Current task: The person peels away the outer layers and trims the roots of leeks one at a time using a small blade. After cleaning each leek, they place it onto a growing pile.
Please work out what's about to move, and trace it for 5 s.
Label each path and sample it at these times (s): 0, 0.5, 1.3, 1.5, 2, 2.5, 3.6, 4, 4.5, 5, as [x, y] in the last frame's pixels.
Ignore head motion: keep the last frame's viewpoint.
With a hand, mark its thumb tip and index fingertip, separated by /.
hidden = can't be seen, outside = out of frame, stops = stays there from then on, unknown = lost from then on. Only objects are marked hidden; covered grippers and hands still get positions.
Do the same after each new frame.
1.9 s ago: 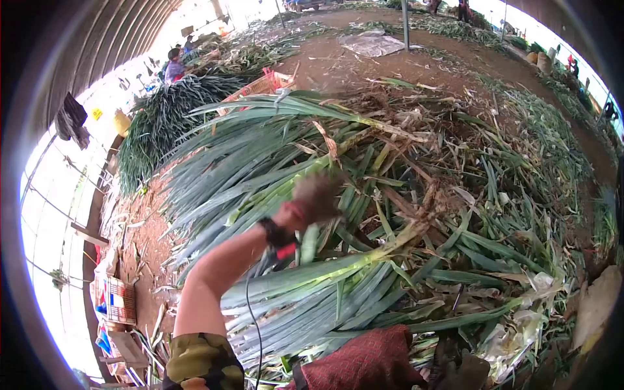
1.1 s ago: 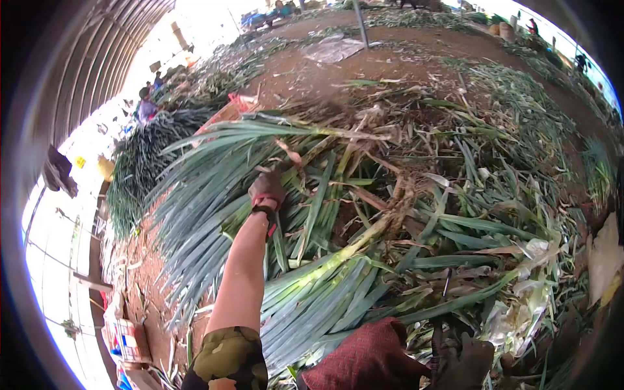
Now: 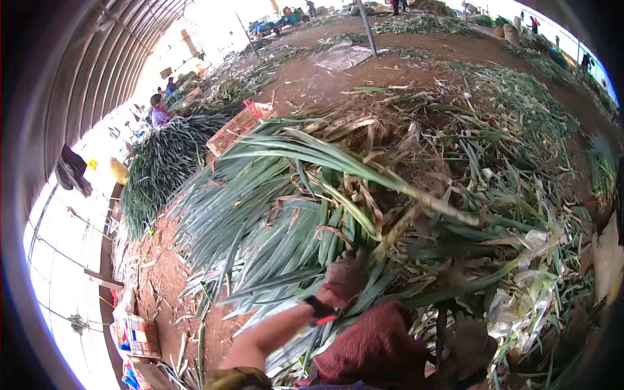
small metal-tipped peeling tool: [441, 327] hidden hidden hidden hidden hidden [468, 306] [469, 337] [436, 319] [443, 307]
bunch of unpeeled leeks: [351, 273] [374, 257] [374, 257] [374, 257] [374, 257] [374, 257] hidden hidden hidden hidden
bunch of leeks with muddy roots: hidden [299, 139] [284, 147] [284, 147] [285, 152] [297, 157] [398, 297] [398, 297] [398, 297] hidden
long loose green leaf: hidden hidden hidden hidden hidden hidden [468, 284] [552, 264] [566, 251] hidden
left hand: [362, 272]/[362, 250] [310, 131]/[298, 121] [277, 173]/[273, 150] [285, 154]/[278, 136] [265, 152]/[265, 152] [303, 171]/[300, 167] [437, 312]/[436, 289] [470, 341]/[472, 325] [443, 332]/[447, 328] [400, 269]/[397, 249]
right hand: [447, 328]/[459, 314] [443, 317]/[456, 306] [439, 315]/[453, 304] [439, 317]/[454, 305] [439, 316]/[454, 305] [439, 317]/[454, 305] [462, 327]/[469, 312] [565, 307]/[554, 301] [424, 372]/[456, 348] [422, 352]/[450, 322]

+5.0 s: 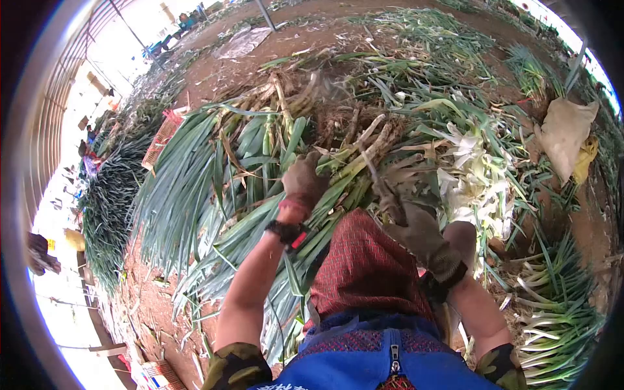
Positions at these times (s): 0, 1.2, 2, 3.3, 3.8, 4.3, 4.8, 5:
small metal-tipped peeling tool: [380, 185] [358, 209] [335, 177] [372, 189] [353, 189] [357, 197] [387, 175] [378, 180]
slender leek: [317, 171] [312, 204] [310, 229] [226, 159] [244, 173] stops
thick leek: hidden hidden hidden [320, 181] [318, 180] [326, 179] [339, 173] [333, 180]
left hand: [331, 172]/[322, 158] [311, 229]/[301, 217] [308, 263]/[299, 253] [215, 184]/[214, 170] [326, 190]/[318, 183] [328, 187]/[324, 180] [344, 182]/[334, 175] [337, 195]/[326, 183]
right hand: [383, 232]/[395, 199] [368, 250]/[380, 215] [343, 206]/[335, 187] [384, 235]/[390, 205] [362, 226]/[373, 191] [369, 226]/[380, 194] [384, 210]/[400, 189] [380, 215]/[395, 191]

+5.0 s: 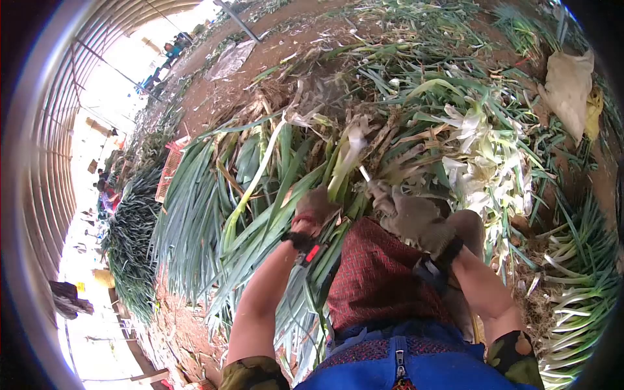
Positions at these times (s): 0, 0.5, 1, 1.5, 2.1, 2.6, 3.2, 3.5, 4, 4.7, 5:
small metal-tipped peeling tool: [373, 186] [353, 193] [351, 184] [351, 191] [334, 166] [326, 161] [332, 162] [332, 162] [318, 212] [323, 193] [319, 188]
thick leek: [332, 190] [321, 225] [318, 226] [236, 166] [235, 183] stops
thin leek: hidden hidden hidden hidden [306, 161] [305, 165] [311, 169] [304, 175] [297, 215] [307, 225] [307, 228]
left hand: [338, 206]/[326, 195] [325, 252]/[311, 244] [319, 253]/[319, 249] [233, 191]/[232, 173] [299, 167]/[296, 157] [298, 171]/[297, 168] [305, 173]/[302, 168] [299, 184]/[296, 173] [297, 230]/[290, 216] [301, 247]/[296, 237] [303, 247]/[297, 235]
right hand: [380, 224]/[395, 194] [360, 221]/[368, 189] [356, 213]/[362, 183] [369, 223]/[376, 188] [339, 196]/[347, 172] [332, 190]/[333, 167] [335, 192]/[342, 169] [337, 196]/[346, 172] [332, 240]/[335, 209] [333, 217]/[323, 199] [327, 209]/[321, 190]

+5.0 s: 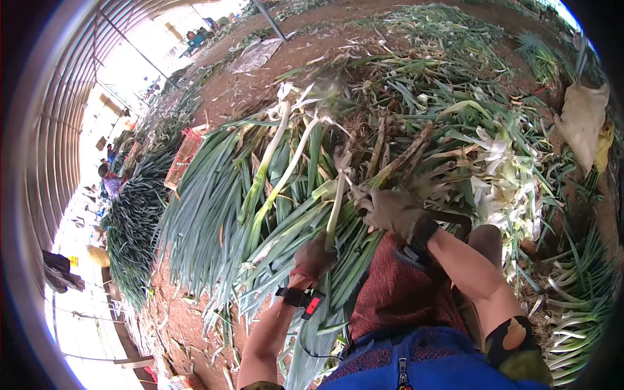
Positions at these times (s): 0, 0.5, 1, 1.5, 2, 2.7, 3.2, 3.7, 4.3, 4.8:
small metal-tipped peeling tool: [356, 192] [363, 178] [367, 182] [373, 178] [404, 190] [392, 194] [398, 181] [367, 195] [363, 187] [369, 176]
thin leek: [331, 232] [331, 232] [333, 232] [329, 230] [301, 164] [300, 182] stops
long-leaved leek: hidden hidden hidden hidden [363, 188] [367, 177] [362, 180] [332, 216] [324, 228] [324, 228]
left hand: [332, 251]/[326, 238] [332, 249]/[327, 239] [335, 250]/[328, 237] [328, 249]/[322, 231] [318, 176]/[318, 163] [369, 187]/[365, 176] [361, 191]/[352, 186] [335, 236]/[324, 229] [331, 245]/[323, 241] [331, 244]/[327, 242]
right hand: [362, 214]/[358, 195] [366, 205]/[368, 189] [369, 206]/[374, 186] [378, 206]/[380, 190] [409, 225]/[418, 206] [405, 223]/[417, 200] [405, 220]/[418, 190] [374, 226]/[372, 203] [366, 221]/[372, 198] [369, 204]/[376, 185]

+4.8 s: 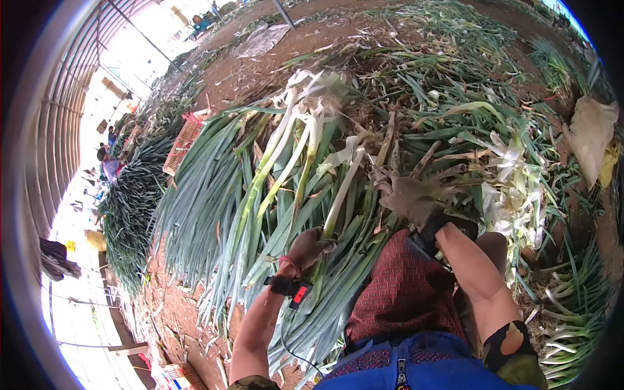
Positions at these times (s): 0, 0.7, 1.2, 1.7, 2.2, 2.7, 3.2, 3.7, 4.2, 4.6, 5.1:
small metal-tipped peeling tool: [379, 175] [415, 228] [432, 208] [427, 202] [413, 192] [420, 180] [409, 209] [410, 222] [412, 214] [408, 192] [405, 180]
long-leaved leek: [329, 228] [284, 197] stops
pair of thin leeks: hidden [384, 218] [388, 214] [376, 212] [361, 229] [359, 232] [261, 159] [263, 172] stops
large leek: hidden hidden hidden hidden hidden hidden [373, 235] [372, 221] [373, 215] [366, 222] [361, 233]
left hand: [335, 244]/[331, 241] [384, 214]/[385, 208] [396, 217]/[387, 212] [385, 229]/[378, 219] [372, 251]/[367, 239] [365, 251]/[365, 239] [272, 169]/[269, 142] [377, 230]/[374, 224] [382, 218]/[372, 212] [376, 236]/[364, 224] [372, 252]/[363, 239]
right hand: [378, 204]/[386, 184] [433, 266]/[440, 238] [437, 248]/[446, 226] [430, 240]/[443, 210] [413, 221]/[422, 202] [419, 208]/[425, 190] [424, 238]/[430, 211] [425, 245]/[427, 224] [425, 237]/[431, 212] [414, 218]/[425, 204] [405, 199]/[412, 190]

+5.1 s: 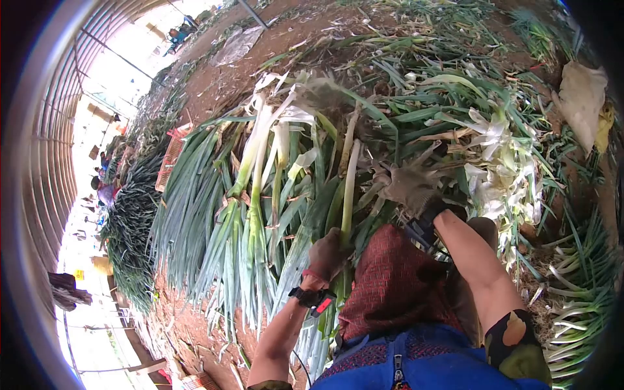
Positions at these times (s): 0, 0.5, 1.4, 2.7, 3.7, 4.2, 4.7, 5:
small metal-tipped peeling tool: [379, 172] [381, 184] [369, 183] [363, 190] [369, 152] [364, 156] [360, 153] [364, 165]
large leek: [345, 229] [291, 182] [275, 178] stops
stout leek: hidden hidden [337, 172] [337, 172] [342, 179] [340, 200] [328, 207] [259, 161]
left hand: [351, 249]/[341, 237] [295, 204]/[290, 193] [328, 191]/[319, 180] [313, 135]/[329, 140] [348, 187]/[334, 182] [345, 214]/[336, 210] [334, 220]/[327, 217] [264, 180]/[252, 169]
right hand: [381, 192]/[389, 181] [388, 220]/[401, 193] [371, 215]/[378, 188] [371, 215]/[373, 185] [370, 171]/[380, 158] [366, 180]/[376, 156] [366, 177]/[374, 158] [370, 183]/[373, 170]

